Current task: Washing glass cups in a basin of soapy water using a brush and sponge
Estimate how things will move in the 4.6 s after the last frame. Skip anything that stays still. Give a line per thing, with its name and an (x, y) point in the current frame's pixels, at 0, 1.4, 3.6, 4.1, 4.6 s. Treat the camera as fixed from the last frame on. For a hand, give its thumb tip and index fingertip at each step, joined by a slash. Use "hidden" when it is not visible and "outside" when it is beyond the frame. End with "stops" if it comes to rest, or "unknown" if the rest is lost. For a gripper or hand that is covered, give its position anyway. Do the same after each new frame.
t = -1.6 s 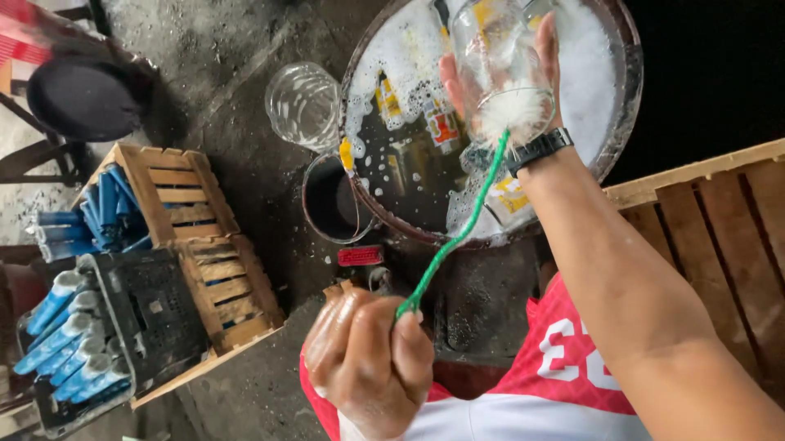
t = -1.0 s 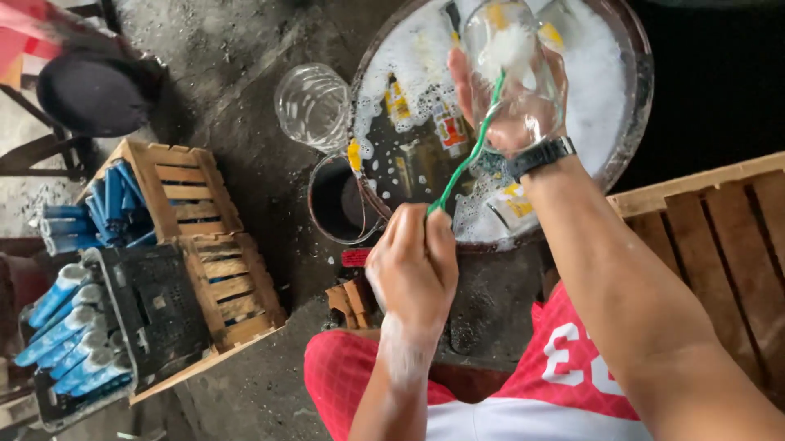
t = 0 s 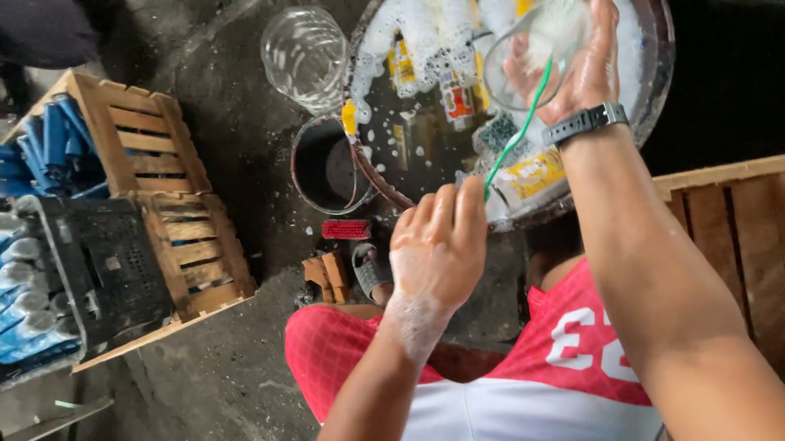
clear drinking glass: (537, 53) (419, 141) (756, 273) (630, 219) (623, 226)
bottle brush with green handle: (531, 113) (273, 123) hidden (299, 122) (360, 76)
left hand: (471, 195)/(472, 185) (248, 191)/(272, 184) unknown
right hand: outside/(575, 12) (438, 183)/(405, 145) (759, 256)/outside (621, 227)/(653, 208) (617, 258)/(629, 252)

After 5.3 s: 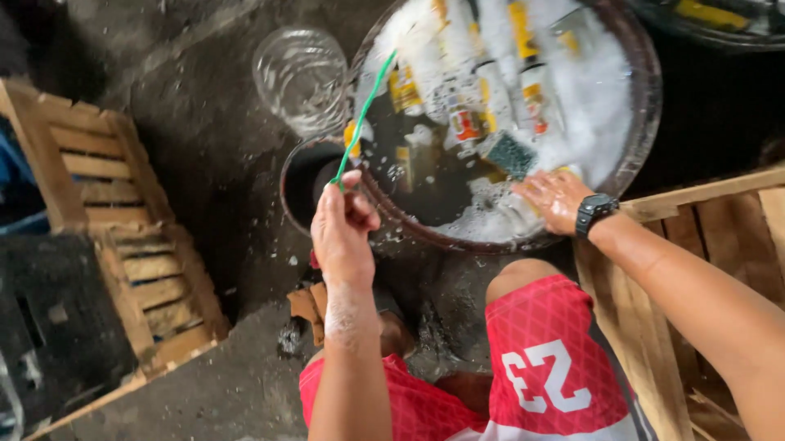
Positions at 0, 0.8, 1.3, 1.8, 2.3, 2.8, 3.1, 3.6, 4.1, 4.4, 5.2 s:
bottle brush with green handle: (374, 88) (287, 97) (294, 97) (288, 108) (288, 108) (296, 106) (309, 101) (283, 101) (271, 111) (273, 111) (279, 108)
drinking glass with yellow label: (540, 200) (540, 200) (540, 200) (540, 200) (540, 200) (540, 200) (540, 184) (518, 179) (446, 178) (441, 188) (439, 190)
left hand: (331, 187)/(355, 176) (291, 188)/(314, 170) (292, 188)/(316, 170) (290, 189)/(316, 171) (291, 189)/(315, 172) (300, 183)/(324, 167) (309, 180)/(332, 164) (291, 184)/(316, 165) (289, 183)/(314, 166) (295, 181)/(317, 164) (298, 179)/(322, 162)
right hand: (544, 222)/(518, 188) (547, 207)/(543, 189) (549, 180)/(550, 179) (561, 205)/(533, 180) (556, 177)/(552, 174) (582, 179)/(605, 177) (539, 170)/(550, 194) (512, 180)/(538, 180) (473, 209)/(486, 161) (471, 220)/(477, 173) (453, 197)/(462, 174)

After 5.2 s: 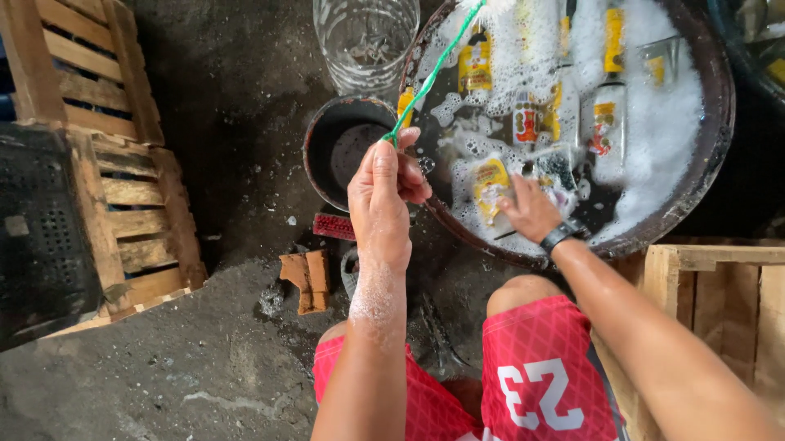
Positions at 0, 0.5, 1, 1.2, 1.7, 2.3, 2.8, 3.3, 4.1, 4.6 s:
bottle brush with green handle: (444, 59) (450, 49) (474, 59) (484, 78) (493, 137) (484, 172) stops
drinking glass with yellow label: (493, 190) (498, 191) (577, 173) (693, 150) outside outside outside outside outside outside
green and yellow sponge: (554, 172) (554, 172) (554, 172) (554, 172) (554, 172) (555, 188) (518, 160) (594, 141) (567, 92) (596, 162)
left hand: (384, 146)/(413, 133) (385, 146)/(414, 133) (412, 134)/(436, 128) (422, 131)/(445, 133) (426, 172)/(430, 198) (559, 183)/(536, 174) (550, 159)/(533, 129) (672, 156)/(642, 112) (617, 132)/(609, 101) (682, 165)/(663, 162)
right hand: (495, 199)/(507, 177) (469, 197)/(491, 189) (543, 191)/(572, 155) (629, 150)/(654, 138) outside outside outside/(718, 83) (731, 92)/(653, 108) (702, 93)/(637, 108) (708, 98)/(633, 109)

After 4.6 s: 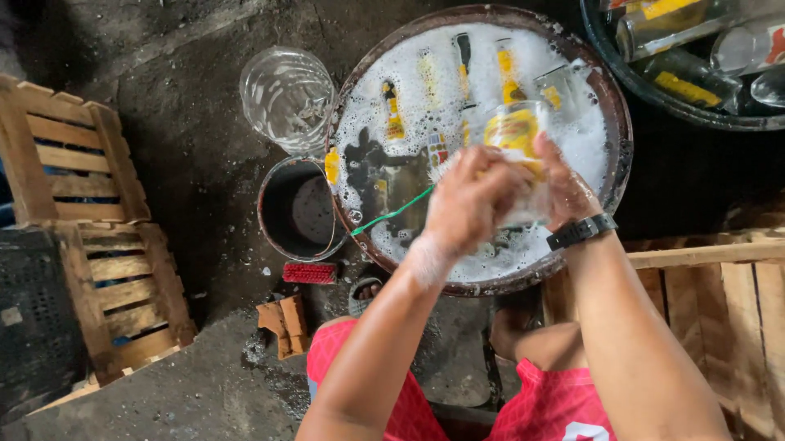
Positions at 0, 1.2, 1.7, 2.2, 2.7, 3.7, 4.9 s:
drinking glass with yellow label: (515, 159) (541, 141) (551, 135) hidden hidden (563, 166) (539, 177)
green and yellow sponge: (503, 184) (451, 143) (451, 145) (479, 116) stops
steel wool scourer: (254, 348) (254, 348) (254, 348) (257, 343) (260, 338) hidden (539, 154)
left hand: (523, 192)/(510, 190) (413, 115)/(433, 117) (441, 136)/(428, 113) (242, 314)/(244, 318) (267, 345)/(253, 348) (452, 250)/(455, 246) (534, 170)/(538, 131)
right hand: (538, 130)/(495, 142) (572, 115)/(530, 109) (572, 120)/(548, 97) (521, 304)/(520, 307) (567, 260)/(552, 265) (592, 136)/(541, 139) (554, 136)/(542, 137)

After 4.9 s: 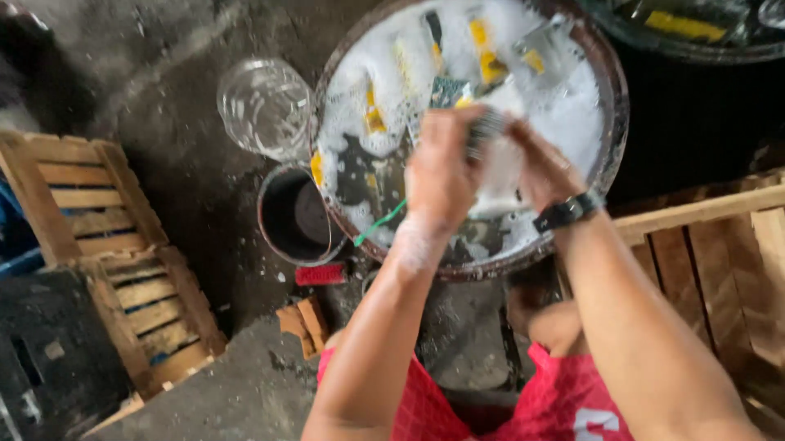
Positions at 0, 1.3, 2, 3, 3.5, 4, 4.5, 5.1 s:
drinking glass with yellow label: (497, 153) (484, 147) (483, 151) (484, 157) (489, 151) (492, 156) (491, 148) (609, 79)
steel wool scourer: (483, 132) (474, 154) (482, 160) (432, 134) (488, 166) (490, 172) (466, 153) (464, 174)
left hand: (485, 148)/(478, 108) (488, 163)/(464, 125) (478, 173)/(471, 134) (451, 140)/(427, 112) (483, 179)/(483, 142) (499, 180)/(493, 147) (469, 160)/(462, 136) (442, 224)/(446, 210)
right hand: (498, 110)/(497, 110) (510, 116)/(458, 123) (502, 119)/(463, 124) (512, 121)/(482, 132) (506, 129)/(470, 115) (503, 139)/(475, 101) (488, 120)/(472, 89) (639, 72)/(609, 34)

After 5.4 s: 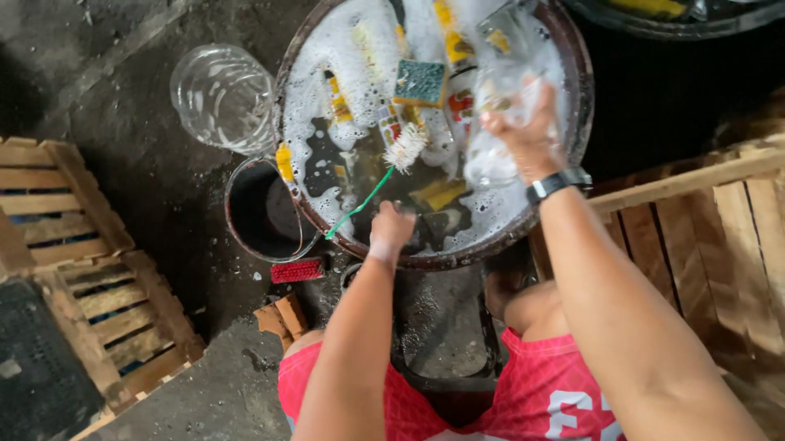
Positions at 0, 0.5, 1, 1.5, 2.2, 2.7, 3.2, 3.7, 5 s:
drinking glass with yellow label: (505, 125) (477, 157) (487, 155) (466, 141) (474, 115) (507, 85) (446, 127) (484, 99) (469, 100)
steel wool scourer: (429, 167) (429, 177) (443, 176) (435, 126) (453, 128) (450, 165) (459, 139) (451, 160) (443, 121)
left hand: (408, 217)/(402, 209) (432, 197)/(423, 178) (432, 168)/(434, 161) (445, 139)/(436, 113) (466, 132)/(432, 92) (460, 180)/(448, 140) (471, 164)/(478, 128) (449, 175)/(447, 144) (441, 133)/(429, 110)
right hand: (484, 112)/(528, 71) (463, 146)/(498, 125) (477, 138)/(501, 122) (483, 123)/(461, 116) (509, 81)/(449, 97) (547, 64)/(452, 62) (507, 79)/(442, 98) (523, 78)/(460, 81) (492, 77)/(465, 86)

